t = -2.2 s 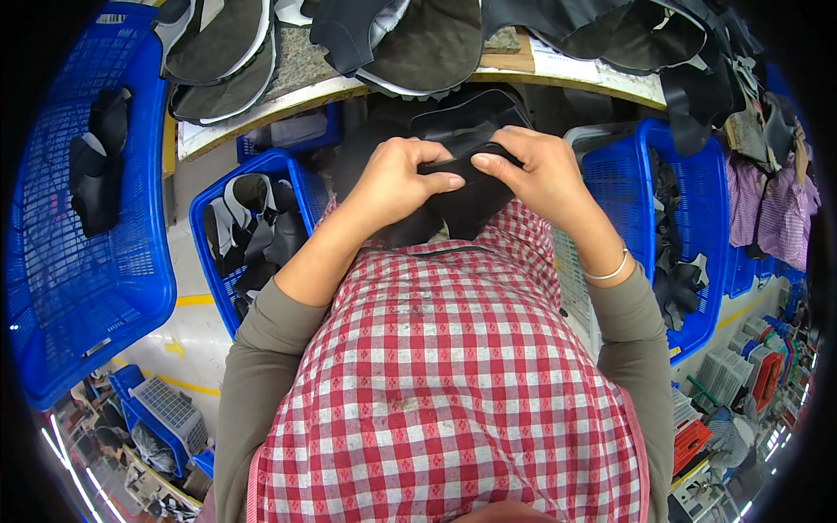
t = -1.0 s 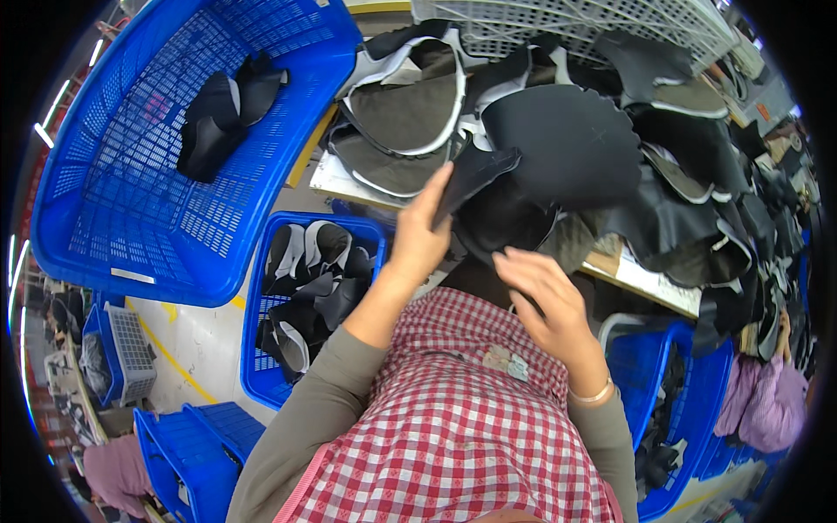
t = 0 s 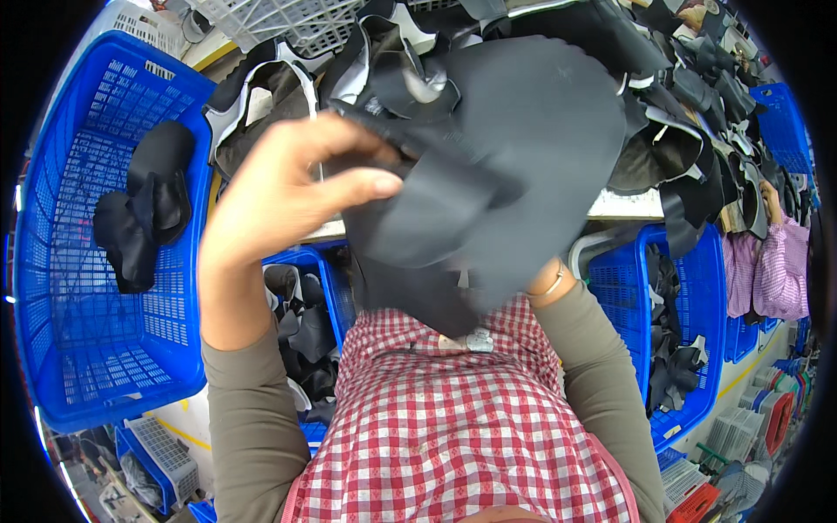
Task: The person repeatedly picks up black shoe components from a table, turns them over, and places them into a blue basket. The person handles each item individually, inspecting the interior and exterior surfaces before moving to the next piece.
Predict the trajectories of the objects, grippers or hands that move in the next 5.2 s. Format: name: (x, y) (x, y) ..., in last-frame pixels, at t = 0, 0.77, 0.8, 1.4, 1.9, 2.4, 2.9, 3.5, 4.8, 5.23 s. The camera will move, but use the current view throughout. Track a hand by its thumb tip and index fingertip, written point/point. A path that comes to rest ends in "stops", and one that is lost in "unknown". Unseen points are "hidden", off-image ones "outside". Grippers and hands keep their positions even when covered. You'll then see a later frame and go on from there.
black leather shoe upper: (484, 183) (436, 171) (437, 172) (430, 189) (405, 196) (412, 203) (459, 150) (440, 160) (452, 265) (460, 268)
left hand: (375, 183)/(376, 158) (377, 195)/(382, 164) (380, 193)/(386, 161) (384, 180)/(391, 155) (370, 214)/(383, 196) (386, 229)/(393, 209) unknown
right hand: (443, 182)/(449, 163) (534, 203)/(482, 213) (523, 199)/(475, 218) (433, 175)/(408, 146) (446, 192)/(425, 179) (458, 215)/(438, 198) (454, 90)/(449, 78) (475, 139)/(467, 138) (487, 302)/(489, 300) (482, 313)/(479, 309)

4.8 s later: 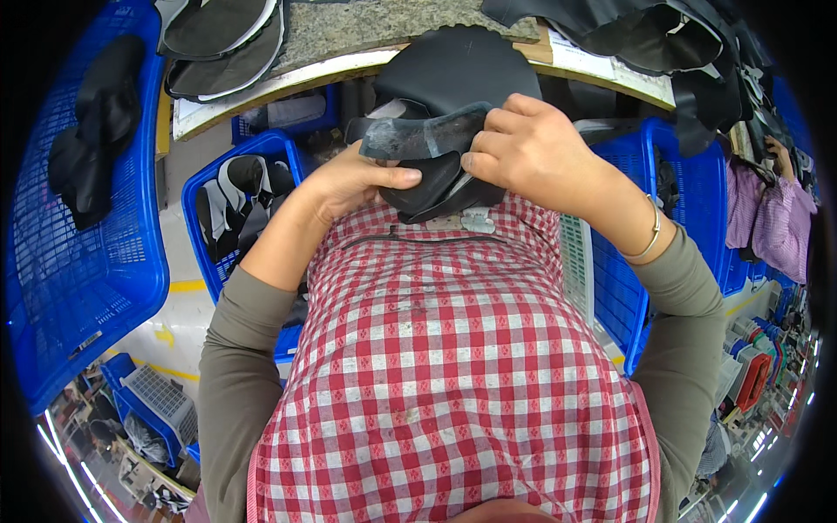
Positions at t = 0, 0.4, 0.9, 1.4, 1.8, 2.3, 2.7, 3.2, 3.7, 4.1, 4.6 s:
black leather shoe upper: (445, 118) (457, 122) (448, 135) (445, 131) (443, 131) (414, 148) (456, 165) (452, 161) (452, 160) (445, 161) (438, 161)
left hand: (424, 182)/(421, 163) (418, 163)/(436, 135) (436, 160)/(447, 150) (434, 158)/(450, 146) (443, 159)/(448, 150) (398, 117)/(395, 105) (413, 141)/(425, 143) (412, 111)/(417, 129) (417, 109)/(419, 117) (415, 117)/(425, 120) (418, 158)/(403, 135)
right hand: (490, 167)/(493, 165) (483, 181)/(479, 176) (469, 164)/(476, 164) (456, 156)/(469, 161) (458, 166)/(465, 168) (408, 140)/(423, 115) (494, 193)/(509, 188) (480, 192)/(472, 169) (461, 186)/(460, 171) (449, 181)/(450, 171) (440, 168)/(459, 143)

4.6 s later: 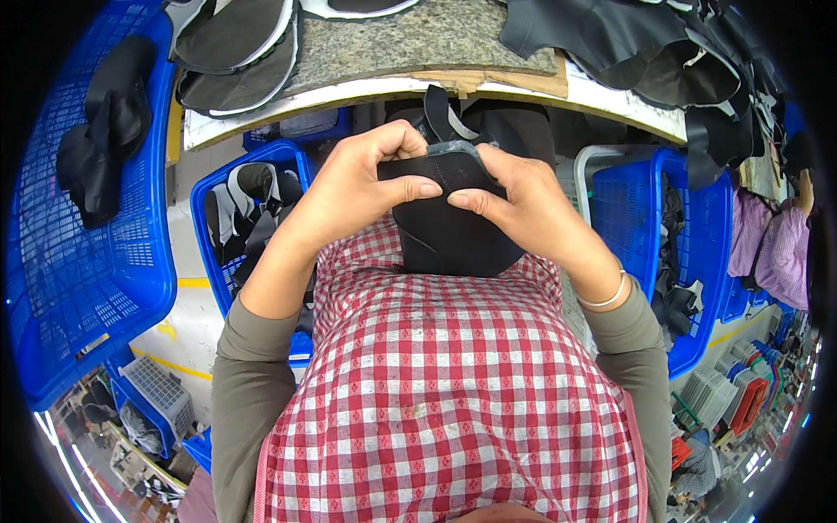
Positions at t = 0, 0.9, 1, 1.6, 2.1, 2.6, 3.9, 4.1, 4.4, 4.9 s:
black leather shoe upper: (451, 196) (461, 200) (463, 200) (455, 198) (457, 193) (458, 189) (304, 229) (430, 218) (460, 208) (433, 199)
left hand: (433, 192)/(420, 169) (447, 192)/(423, 173) (447, 197)/(425, 178) (447, 191)/(424, 149) (444, 188)/(438, 174) (436, 159)/(433, 154) (322, 75)/(336, 106) (290, 116)/(345, 97) (458, 226)/(434, 188) (329, 122)/(345, 145)
right hand: (453, 203)/(472, 179) (474, 155)/(466, 161) (469, 152)/(465, 159) (466, 161)/(448, 148) (457, 190)/(451, 178) (452, 192)/(474, 191) (447, 197)/(429, 131) (506, 207)/(497, 176) (511, 218)/(499, 184) (532, 244)/(524, 229)

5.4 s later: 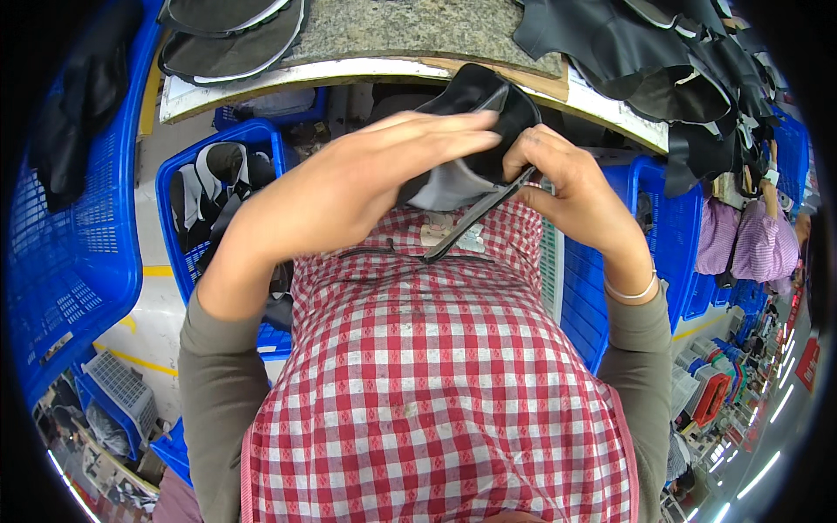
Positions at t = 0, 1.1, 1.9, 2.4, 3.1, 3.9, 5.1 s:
black leather shoe upper: (471, 150) (465, 174) (469, 136) (459, 143) (455, 163) (426, 158) (427, 187)
left hand: (384, 180)/(471, 145) (400, 211)/(429, 187) (458, 185)/(493, 163) (437, 128)/(445, 112) (425, 161)/(425, 152) (387, 208)/(401, 211) (435, 171)/(445, 163)
right hand: (522, 191)/(522, 171) (531, 245)/(545, 229) (504, 193)/(497, 174) (470, 159)/(472, 159) (425, 207)/(429, 203) (449, 168)/(438, 145) (463, 179)/(477, 158)

